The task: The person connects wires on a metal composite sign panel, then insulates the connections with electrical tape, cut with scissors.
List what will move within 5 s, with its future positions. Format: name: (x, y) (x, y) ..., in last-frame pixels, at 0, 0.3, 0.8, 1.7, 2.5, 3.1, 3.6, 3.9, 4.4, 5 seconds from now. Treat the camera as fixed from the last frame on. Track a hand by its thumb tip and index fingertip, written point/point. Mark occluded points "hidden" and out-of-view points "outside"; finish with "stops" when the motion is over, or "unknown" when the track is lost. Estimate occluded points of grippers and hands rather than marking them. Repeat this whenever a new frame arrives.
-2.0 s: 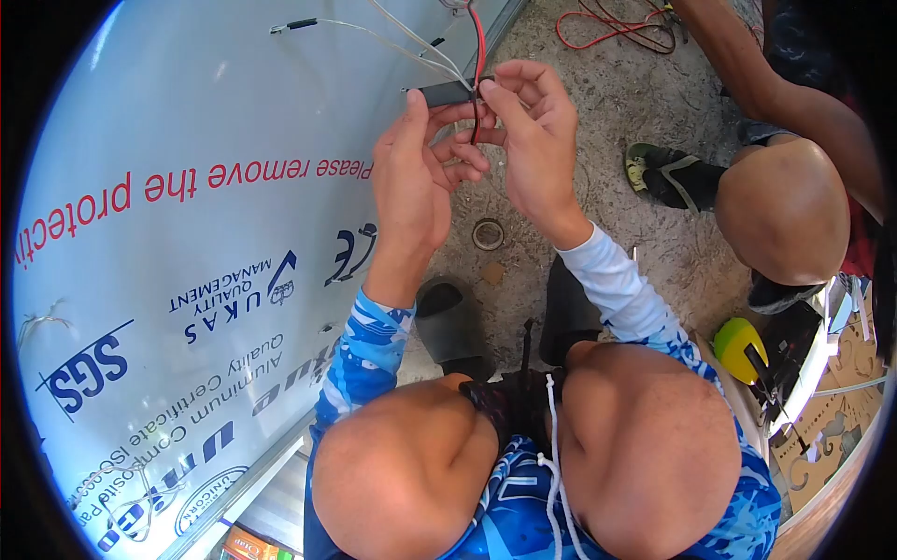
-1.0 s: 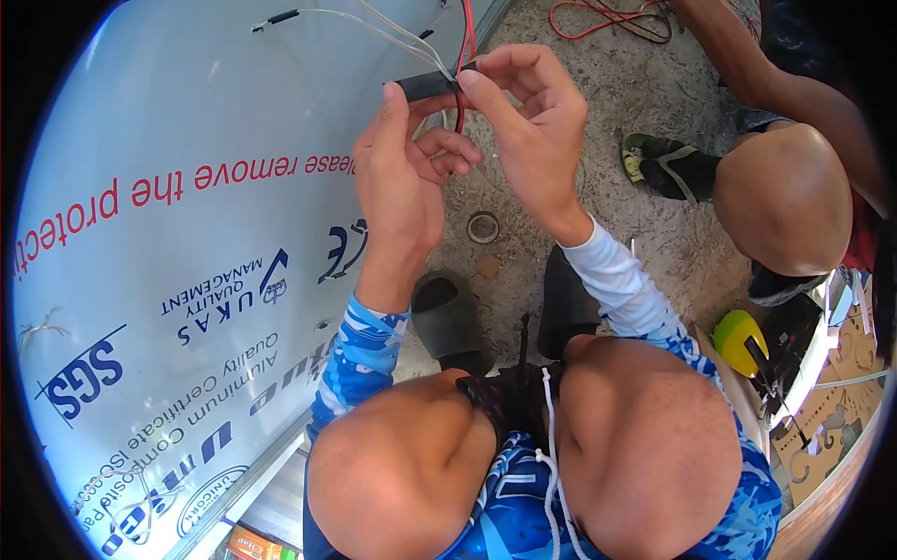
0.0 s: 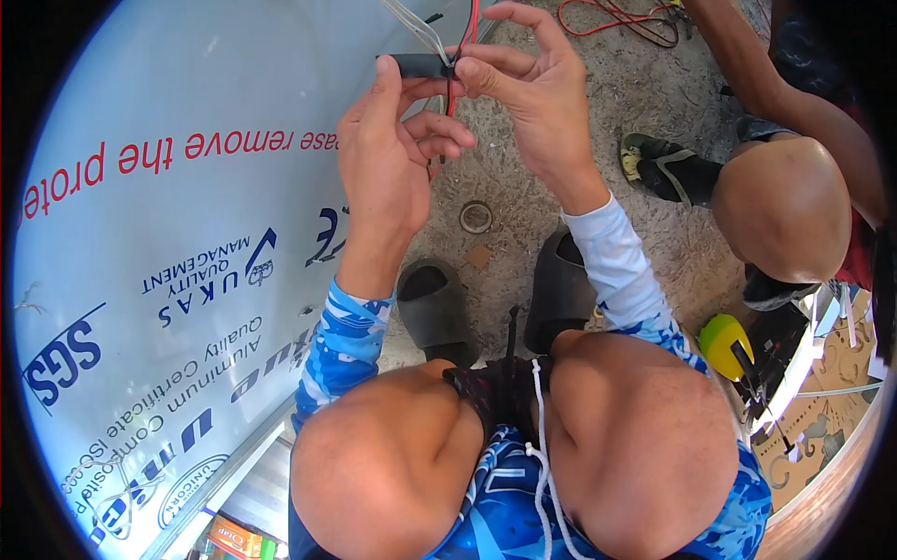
strip of black electrical tape: (422, 66) (415, 67) (397, 72) (372, 68) (363, 66) (366, 68) (369, 65) (366, 61) (376, 49) (378, 55)
bundle of red, black and clear wires: (451, 73) (445, 76) (425, 88) (400, 84) (379, 90) (378, 93) (376, 93) (376, 91) (389, 92) (395, 89)
left hand: (376, 56)/(445, 67) (373, 58)/(439, 72) (354, 65)/(421, 83) (328, 57)/(376, 87) (316, 48)/(363, 77) (314, 48)/(367, 80) (326, 43)/(365, 68) (312, 35)/(359, 41) (381, 71)/(378, 53) (374, 75)/(372, 63)
right hand: (466, 57)/(476, 19) (459, 63)/(449, 33) (426, 61)/(418, 51) (406, 60)/(397, 54) (380, 60)/(381, 48) (369, 64)/(374, 52) (375, 65)/(382, 57) (379, 61)/(388, 57) (385, 48)/(395, 48) (389, 46)/(390, 48)

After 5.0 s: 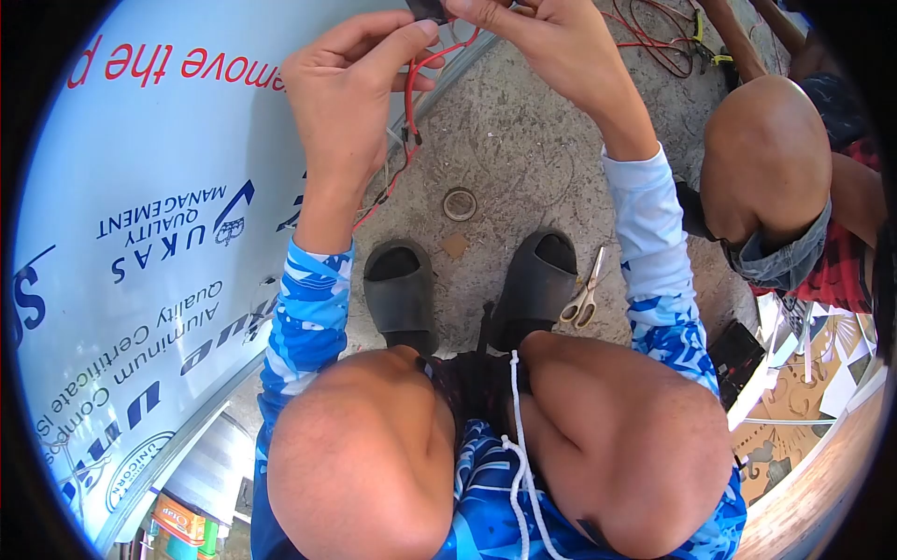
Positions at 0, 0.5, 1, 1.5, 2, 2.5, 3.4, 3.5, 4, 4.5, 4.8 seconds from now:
strip of black electrical tape: (428, 10) (432, 5) (412, 3) (414, 1) (408, 10) (423, 6) (457, 9) (445, 10) (453, 10) (457, 20) (471, 20)
bundle of red, black and clear wires: (435, 49) (441, 44) (440, 27) (448, 24) (452, 28) (465, 25) (487, 24) (484, 22) (491, 22) (491, 22) (502, 20)
left hand: (416, 30)/(415, 18) (438, 19)/(436, 19) (424, 20)/(426, 15) (418, 18)/(424, 12) (422, 18)/(413, 23) (447, 23)/(440, 14) (446, 20)/(438, 15) (447, 29)/(437, 22) (455, 22)/(451, 26) (459, 36)/(448, 29) (470, 40)/(457, 24)
right hand: (448, 3)/(442, 7) (446, 11)/(450, 4) (473, 2)/outside (460, 31)/(448, 37) (475, 32)/(462, 42) (474, 33)/(475, 27) (478, 39)/(490, 33) (479, 37)/(490, 32) (487, 30)/(493, 25) (481, 24)/(502, 16) (485, 24)/(504, 20)

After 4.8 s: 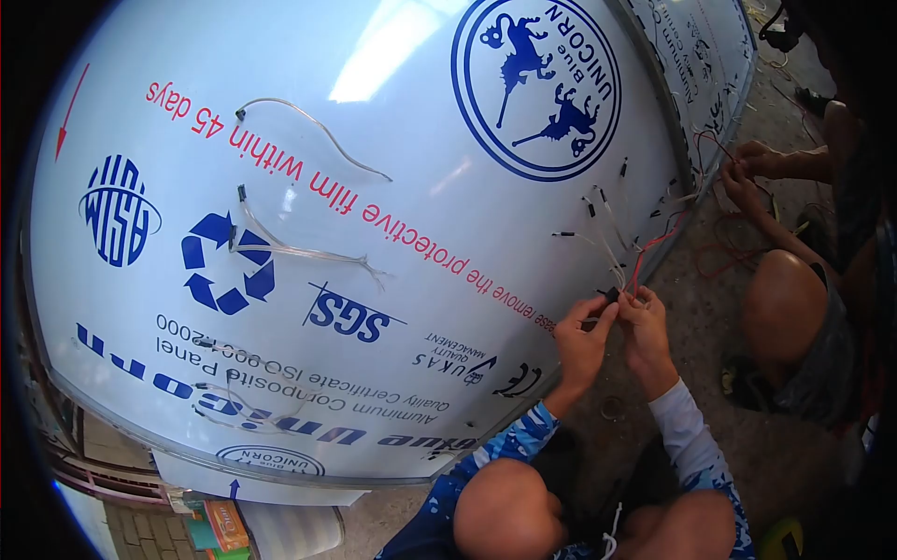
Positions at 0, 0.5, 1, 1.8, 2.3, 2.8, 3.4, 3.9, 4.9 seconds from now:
strip of black electrical tape: (612, 294) (610, 292) (610, 276) (565, 259) (561, 276) (567, 277) (599, 268) (596, 280) (575, 280)
bundle of red, black and clear wires: (628, 290) (625, 289) (620, 278) (574, 267) (574, 280) (587, 282) (621, 272) (623, 280) (601, 284)
left hand: (611, 306)/(607, 295) (615, 309)/(611, 303) (604, 338)/(604, 325) (544, 302)/(546, 297) (550, 287)/(557, 283) (566, 289)/(564, 283) (596, 276)/(595, 277) (600, 291)/(601, 295) (577, 281)/(580, 283)
right hand: (620, 294)/(634, 284) (625, 291)/(630, 285) (626, 276)/(630, 274) (582, 257)/(584, 255) (574, 274)/(589, 256) (584, 284)/(603, 261) (607, 276)/(625, 252) (606, 287)/(619, 266) (596, 297)/(589, 284)

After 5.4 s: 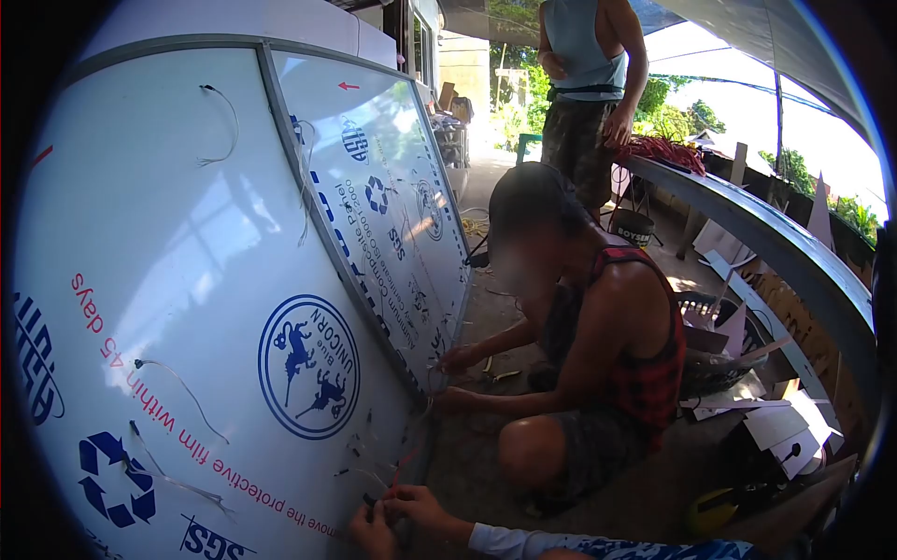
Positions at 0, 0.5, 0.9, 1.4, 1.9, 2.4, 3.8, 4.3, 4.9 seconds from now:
strip of black electrical tape: (370, 500) (375, 501) (368, 505) (362, 500) (364, 496) (368, 497) (398, 507) (386, 507) (378, 500)
bundle of red, black and clear wires: (390, 493) (391, 492) (387, 495) (380, 498) (380, 501) (383, 505) stops
left hand: (374, 503)/(377, 503) (383, 505)/(385, 506) (372, 508)/(375, 514) (368, 502)/(373, 503) (372, 499)/(375, 500) (376, 502)/(376, 502) (376, 508)/(382, 500) (368, 504)/(386, 504) (368, 501)/(396, 503)
right hand: (386, 501)/(381, 498) (388, 495)/(383, 492) (384, 502)/(379, 498) (389, 498)/(396, 471) (383, 498)/(381, 493) (384, 501)/(382, 494) (391, 507)/(384, 497) (386, 502)/(378, 495) (388, 502)/(375, 496)

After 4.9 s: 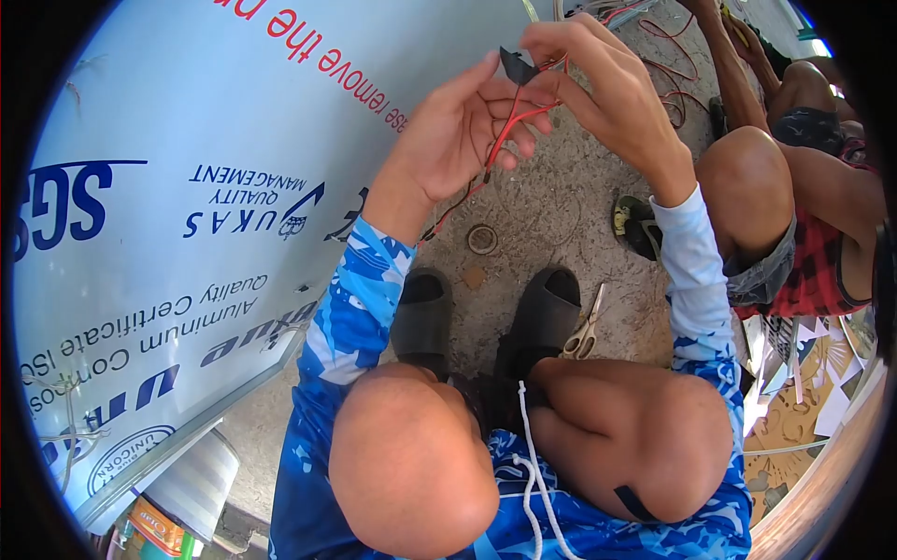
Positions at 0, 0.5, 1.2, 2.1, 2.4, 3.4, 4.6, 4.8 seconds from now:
strip of black electrical tape: (517, 66) (528, 85) (529, 71) (519, 72) (516, 76) (518, 83) (523, 76) (527, 78)
left hand: (491, 58)/(544, 93) (507, 66)/(525, 78) (527, 75)/(530, 83) (513, 59)/(522, 79) (499, 60)/(511, 81) (506, 60)/(512, 86) (517, 42)/(526, 67) (530, 47)/(531, 74)
right hand: (536, 83)/(526, 54) (542, 95)/(527, 66) (544, 85)/(531, 93) (540, 85)/(523, 86) (550, 82)/(525, 78) (537, 79)/(517, 86) (547, 71)/(521, 75) (550, 71)/(526, 76)

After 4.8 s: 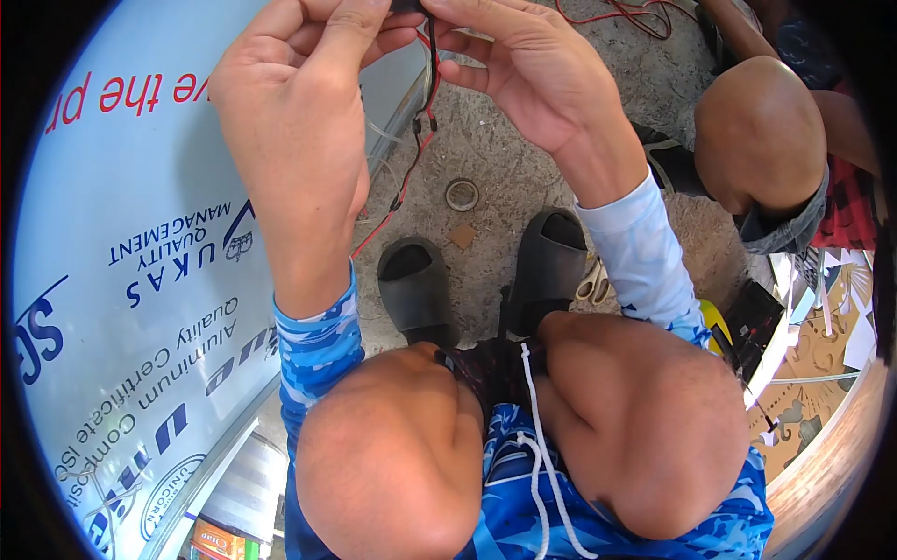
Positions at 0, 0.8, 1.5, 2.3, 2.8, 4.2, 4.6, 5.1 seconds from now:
strip of black electrical tape: (405, 6) outside outside outside (452, 2) (453, 8) (448, 8) (454, 4)
bundle of red, black and clear wires: (430, 28) (421, 23) outside outside outside outside stops
left hand: outside outside/(374, 0) (474, 2)/outside (475, 41)/outside (445, 32)/outside (453, 19)/(449, 16) (445, 11)/(435, 14) (446, 4)/outside
right hand: outside/(418, 4) outside outside (450, 5)/outside outside (462, 9)/(428, 7) (462, 9)/outside (469, 4)/outside

